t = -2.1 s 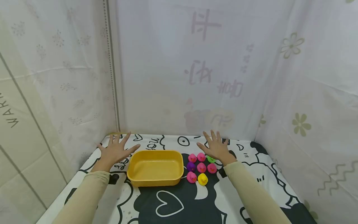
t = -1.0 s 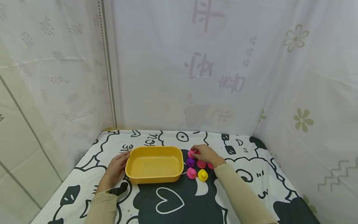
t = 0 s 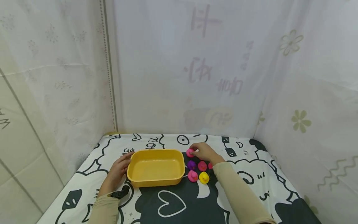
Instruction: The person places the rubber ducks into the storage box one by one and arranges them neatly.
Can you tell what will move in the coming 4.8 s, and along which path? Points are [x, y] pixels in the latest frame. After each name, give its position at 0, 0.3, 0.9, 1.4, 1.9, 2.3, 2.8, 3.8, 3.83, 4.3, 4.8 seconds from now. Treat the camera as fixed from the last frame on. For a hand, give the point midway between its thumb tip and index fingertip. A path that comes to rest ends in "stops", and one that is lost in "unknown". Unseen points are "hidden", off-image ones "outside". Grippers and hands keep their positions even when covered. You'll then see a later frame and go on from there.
pink rubber duck: [190, 153] [185, 148] [170, 145] [154, 152] [148, 161] [147, 163] [146, 165] [144, 162] stops
right hand: [185, 153] [181, 148] [166, 143] [150, 150] [142, 158] [141, 160] [139, 163] [142, 153] [143, 152] [173, 146] [192, 150]

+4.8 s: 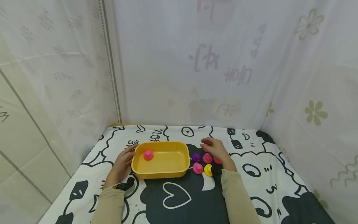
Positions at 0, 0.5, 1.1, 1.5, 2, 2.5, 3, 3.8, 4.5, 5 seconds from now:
pink rubber duck: [207, 149] [207, 149] [206, 148] [206, 148] [206, 148] [205, 148] [203, 147] [196, 144] [180, 143] [167, 144]
right hand: [197, 144] [200, 144] [203, 146] [202, 147] [201, 148] [200, 148] [199, 146] [191, 144] [175, 141] [161, 143]

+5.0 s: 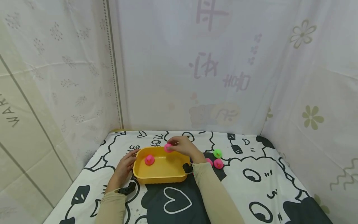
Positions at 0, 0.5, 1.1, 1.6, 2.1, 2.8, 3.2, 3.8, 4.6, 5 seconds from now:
pink rubber duck: [168, 148] [159, 155] [159, 161] stops
right hand: [162, 147] [153, 154] [153, 160] [154, 160] [153, 159] [161, 154] [167, 153] [189, 149] [218, 147] [214, 151]

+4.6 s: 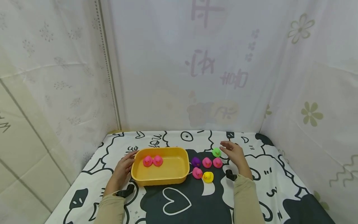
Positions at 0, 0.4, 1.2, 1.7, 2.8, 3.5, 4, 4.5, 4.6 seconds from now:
right hand: [217, 146] [213, 150] [213, 151] [213, 153] [213, 152] [212, 151] [213, 149] stops

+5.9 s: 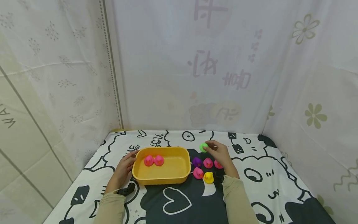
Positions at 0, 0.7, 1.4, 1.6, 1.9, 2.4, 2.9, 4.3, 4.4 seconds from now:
green rubber duck: [204, 147] [188, 147] [170, 158] [169, 160] stops
right hand: [200, 147] [184, 146] [164, 156] [163, 158] [162, 159] [162, 160] [162, 159] [185, 151] [187, 152]

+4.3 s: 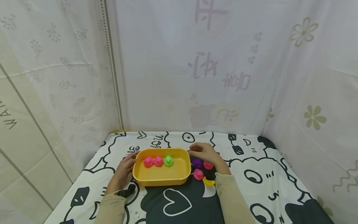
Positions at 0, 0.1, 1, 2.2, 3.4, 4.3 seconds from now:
purple rubber duck: [197, 163] [197, 163] [196, 164] [196, 163] [196, 160] [197, 156]
right hand: [185, 152] [187, 153] [192, 161] [193, 163] [192, 160] [194, 155]

